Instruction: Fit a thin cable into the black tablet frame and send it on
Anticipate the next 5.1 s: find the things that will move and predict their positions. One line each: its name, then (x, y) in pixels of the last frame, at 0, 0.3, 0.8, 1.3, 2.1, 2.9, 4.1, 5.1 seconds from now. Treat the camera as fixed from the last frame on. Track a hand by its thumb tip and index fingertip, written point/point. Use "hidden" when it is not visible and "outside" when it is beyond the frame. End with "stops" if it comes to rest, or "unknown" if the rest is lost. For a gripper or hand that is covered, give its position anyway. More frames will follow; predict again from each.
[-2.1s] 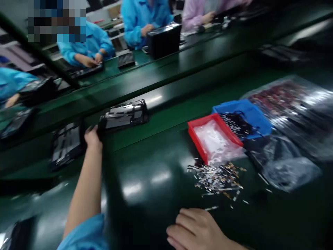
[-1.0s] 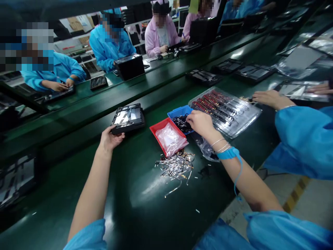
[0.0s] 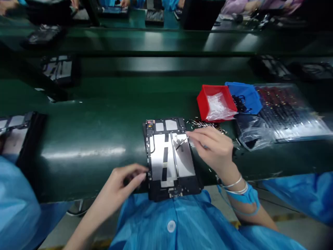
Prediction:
thin black cable: (182, 144) (171, 146) (165, 144) (170, 139) (163, 147) (164, 144) (153, 148) (154, 145)
left hand: (149, 173)/(148, 178) (172, 149)/(174, 152) (165, 147)/(169, 150) (162, 147)/(170, 147) (162, 146)/(165, 129) (164, 147)/(166, 128) (135, 167)/(148, 158) (150, 172)/(155, 155)
right hand: (193, 135)/(186, 136) (178, 142)/(171, 142) (170, 145)/(164, 144) (175, 139)/(172, 140) (165, 145)/(164, 147) (171, 143)/(164, 142) (153, 144)/(153, 140) (153, 139)/(154, 140)

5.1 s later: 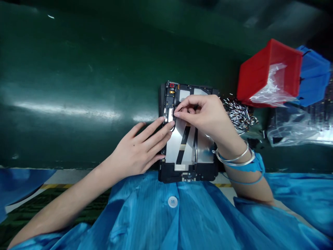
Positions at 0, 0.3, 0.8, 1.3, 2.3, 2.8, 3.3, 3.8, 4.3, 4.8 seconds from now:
black tablet frame: (189, 132) (189, 132) (189, 132) (192, 135) outside outside stops
left hand: (165, 153)/(173, 134) (165, 151)/(172, 135) (171, 135)/(177, 124) (163, 161)/(166, 139) outside (218, 142)/(237, 135) (203, 168)/(217, 151) (204, 151)/(216, 151) (226, 121)/(234, 116) (194, 40)/(183, 22)
right hand: (174, 112)/(174, 114) (175, 113)/(174, 114) (208, 113)/(204, 108) (215, 148)/(215, 138) (226, 138)/(221, 146) (251, 143)/(248, 135) (241, 123)/(240, 112) (235, 136)/(229, 136) (236, 137)/(228, 141) (235, 132)/(230, 134)

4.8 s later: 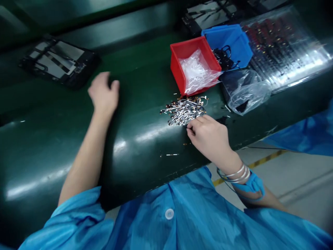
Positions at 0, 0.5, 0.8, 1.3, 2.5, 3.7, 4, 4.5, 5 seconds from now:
silver flex cable strip: hidden hidden (185, 129) (191, 136) (179, 133) stops
left hand: (118, 81)/(108, 72) (180, 120)/(187, 115) (182, 120)/(188, 110) (183, 150)/(190, 138) (187, 159)/(190, 145) stops
right hand: (191, 126)/(190, 130) (195, 128)/(192, 133) (197, 135)/(194, 140) (239, 134)/(236, 134) (199, 144)/(197, 145) (196, 147)/(193, 141) (193, 149)/(192, 141) (201, 148)/(194, 140) (198, 149)/(194, 140)

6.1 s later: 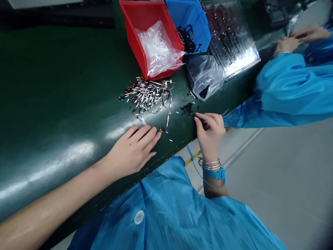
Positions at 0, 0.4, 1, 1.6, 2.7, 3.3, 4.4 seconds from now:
silver flex cable strip: (145, 123) (144, 123) (143, 122) (143, 122) (142, 122) (144, 126) (101, 110)
left hand: (156, 149)/(160, 134) (156, 151)/(160, 133) (155, 151)/(156, 134) (155, 151)/(157, 135) (154, 150)/(157, 136) (136, 135)/(144, 131) (105, 114)/(124, 116)
right hand: (198, 117)/(195, 116) (171, 130)/(169, 132) (161, 132)/(161, 136) (161, 135)/(159, 133) (165, 138)/(158, 131) (154, 129)/(153, 133) (101, 108)/(85, 107)

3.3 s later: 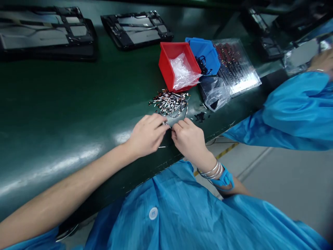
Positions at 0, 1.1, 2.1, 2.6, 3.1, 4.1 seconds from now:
silver flex cable strip: (168, 125) (158, 105) (151, 102) (153, 102) hidden hidden
left hand: (164, 130)/(168, 129) (160, 108)/(167, 112) (149, 101)/(155, 102) (144, 101)/(152, 101) (141, 97)/(146, 97) outside
right hand: (175, 129)/(173, 132) (161, 104)/(154, 102) (151, 95)/(146, 95) (146, 93)/(143, 95) (179, 68)/(172, 68) (166, 77)/(160, 70)

